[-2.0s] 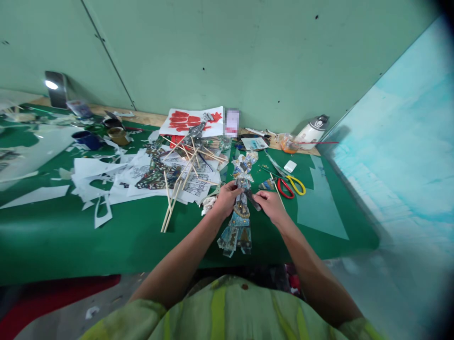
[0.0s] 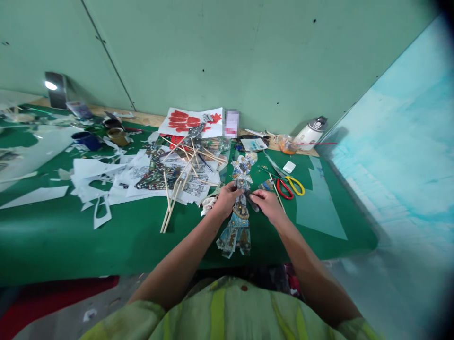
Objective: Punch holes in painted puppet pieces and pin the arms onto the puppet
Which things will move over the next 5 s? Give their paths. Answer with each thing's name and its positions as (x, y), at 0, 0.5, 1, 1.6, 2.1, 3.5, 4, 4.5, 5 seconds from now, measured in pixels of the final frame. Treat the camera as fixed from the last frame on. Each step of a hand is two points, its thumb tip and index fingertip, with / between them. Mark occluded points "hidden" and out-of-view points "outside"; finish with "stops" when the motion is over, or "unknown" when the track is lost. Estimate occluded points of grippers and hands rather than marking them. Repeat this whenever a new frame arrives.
painted puppet body with blue skirt: (240, 206) (242, 205) (250, 198) (262, 210) stops
small painted puppet arm piece: (253, 201) (262, 192) (269, 195) (239, 208) (246, 208) (235, 200) stops
left hand: (247, 190)/(244, 186) (243, 183)/(242, 184) (255, 189)/(253, 174) (209, 205)/(206, 196) (213, 210)/(208, 198) (205, 207)/(209, 202) (207, 207)/(210, 206) stops
right hand: (250, 196)/(250, 199) (261, 197)/(262, 198) (275, 199)/(274, 199) (243, 210)/(241, 211) (252, 207)/(250, 210) (241, 199)/(240, 202) (241, 197)/(241, 198) (239, 198)/(240, 198) (238, 199)/(238, 201)

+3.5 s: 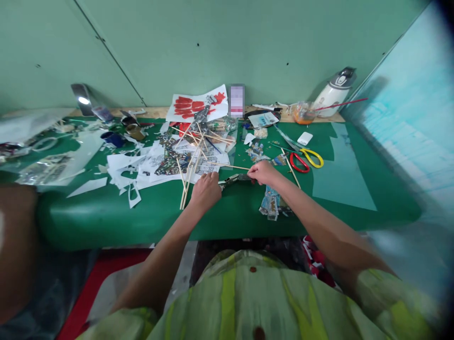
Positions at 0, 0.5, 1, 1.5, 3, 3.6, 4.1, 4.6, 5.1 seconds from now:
left hand: (215, 186)/(218, 181) (216, 185)/(220, 185) (217, 185)/(222, 185) (215, 186)/(221, 185) (223, 184)/(223, 184) (225, 193)/(223, 178) (217, 192)/(223, 184) (221, 190)/(223, 187) (220, 189)/(223, 185)

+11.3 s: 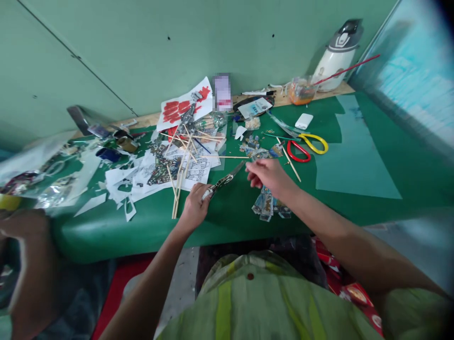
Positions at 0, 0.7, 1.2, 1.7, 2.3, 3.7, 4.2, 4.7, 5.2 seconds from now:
small painted puppet arm piece: (238, 169) (229, 175) (230, 174) (225, 175) (230, 176) (232, 179) stops
metal hole punch pliers with white wrapped handles: (214, 188) (199, 193) (201, 192) (201, 193) (200, 195) (203, 197) (206, 196) (208, 193) (210, 191)
left hand: (210, 194)/(214, 188) (197, 200)/(200, 193) (198, 199)/(201, 192) (198, 198)/(204, 191) (200, 200)/(205, 193) (200, 202)/(208, 193) (204, 199)/(210, 192) (206, 196)/(211, 189) (207, 196)/(212, 189)
right hand: (244, 163)/(245, 171) (234, 169)/(236, 172) (234, 176)/(235, 172) (231, 175)/(230, 173) (235, 176)/(235, 173) (233, 181)/(233, 179) (234, 183)/(233, 180) (234, 179)/(231, 180) (234, 179)/(231, 180)

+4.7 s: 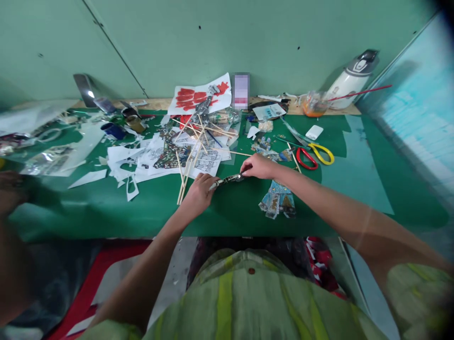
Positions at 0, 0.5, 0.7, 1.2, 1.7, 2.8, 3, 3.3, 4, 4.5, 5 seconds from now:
metal hole punch pliers with white wrapped handles: (219, 183) (220, 182) (220, 182) (220, 182) (221, 182) (220, 182) (219, 184) (215, 184) (208, 190) (209, 190) (212, 188)
left hand: (216, 186)/(222, 181) (217, 186)/(222, 181) (216, 186)/(221, 181) (217, 185)/(222, 181) (217, 186)/(222, 182) (215, 187)/(221, 182) (214, 188)/(221, 182) (213, 189)/(219, 185) (207, 194)/(210, 182) (209, 191)/(211, 189) (215, 190)/(215, 179)
right hand: (244, 175)/(241, 175) (243, 175)/(240, 176) (244, 175)/(240, 176) (245, 175)/(240, 175) (247, 176)/(242, 175) (241, 167)/(237, 167) (227, 160)/(226, 165) (216, 160)/(218, 163) (218, 165)/(218, 164) stops

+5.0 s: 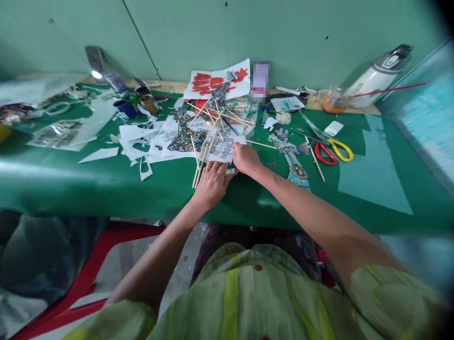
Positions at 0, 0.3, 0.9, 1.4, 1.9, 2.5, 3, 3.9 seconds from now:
left hand: (232, 175)/(231, 165) (231, 174)/(233, 169) (231, 175)/(232, 172) (229, 177)/(230, 172) (228, 177)/(228, 176) (227, 177)/(227, 179) (227, 178)/(227, 179) (225, 174)/(226, 173)
right hand: (234, 151)/(233, 152) (234, 152)/(234, 152) (231, 153)/(229, 152) (232, 156)/(229, 152) (231, 155)/(229, 152) (224, 145)/(219, 140) (219, 148)/(215, 139) (272, 150)/(267, 149)

